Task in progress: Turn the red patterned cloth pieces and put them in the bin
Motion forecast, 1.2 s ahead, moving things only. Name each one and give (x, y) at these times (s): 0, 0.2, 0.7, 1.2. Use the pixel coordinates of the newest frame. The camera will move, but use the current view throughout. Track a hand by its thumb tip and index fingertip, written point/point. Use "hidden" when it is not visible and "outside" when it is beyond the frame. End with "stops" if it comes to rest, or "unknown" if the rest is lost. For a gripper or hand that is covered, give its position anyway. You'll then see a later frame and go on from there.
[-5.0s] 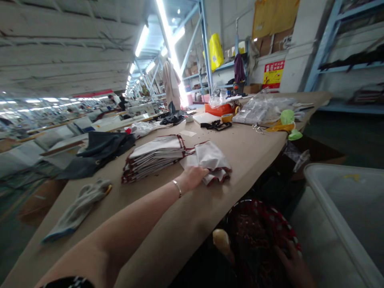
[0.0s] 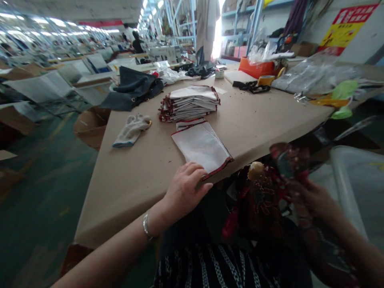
red patterned cloth piece with white lining: (260, 204) (267, 211) (268, 222) (268, 222)
red patterned cloth piece with white lining: (202, 148) (201, 148) (196, 143) (210, 144)
left hand: (210, 182)/(209, 175) (207, 179)/(208, 176) (191, 166)/(195, 169) (193, 171)/(195, 170)

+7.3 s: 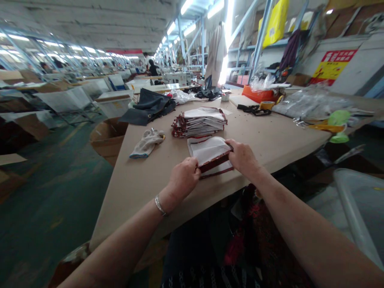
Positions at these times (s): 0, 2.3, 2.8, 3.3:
red patterned cloth piece with white lining: (211, 154) (245, 192) (259, 209) (274, 229)
red patterned cloth piece with white lining: (217, 169) (217, 169) (217, 169) (211, 154)
left hand: (197, 167)/(199, 169) (250, 200)/(249, 198) (227, 181)/(227, 171) (201, 175)/(202, 179)
right hand: (233, 153)/(225, 147) (264, 200)/(258, 195) unknown

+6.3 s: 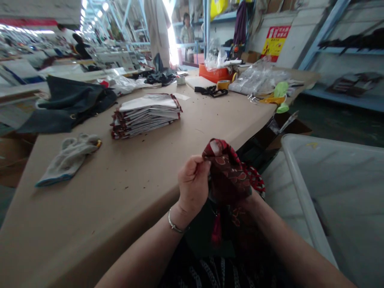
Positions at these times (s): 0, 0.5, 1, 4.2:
red patterned cloth piece with white lining: (227, 172) (212, 178) (244, 183) hidden
left hand: (208, 162)/(207, 166) (194, 184)/(195, 186) outside/(299, 280) (170, 111)/(174, 107)

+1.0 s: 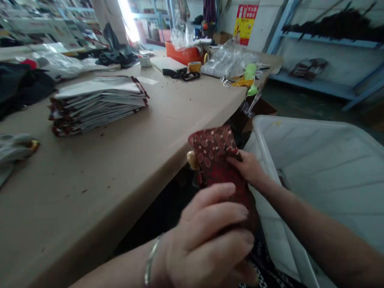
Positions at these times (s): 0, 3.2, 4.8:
stack of white-lined red cloth pieces: (99, 104) (100, 103) (108, 157)
red patterned cloth piece with white lining: hidden (99, 84) (92, 142)
left hand: (245, 265)/(252, 237) (131, 97)/(135, 92) (54, 192)/(69, 172)

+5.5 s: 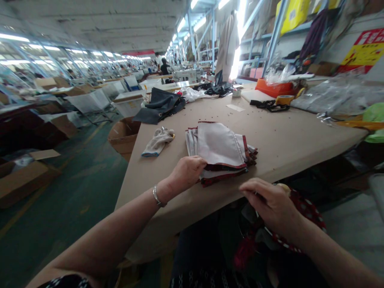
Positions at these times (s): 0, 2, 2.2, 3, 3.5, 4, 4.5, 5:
red patterned cloth piece with white lining: (220, 145) (278, 200) (277, 199) (270, 196) (344, 184) (293, 220) (314, 247) hidden
red patterned cloth piece with white lining: hidden (234, 142) (234, 142) (234, 142) (234, 142) (237, 143) (240, 145) (256, 181)
right hand: (245, 192)/(239, 193) (274, 183)/(271, 187) unknown

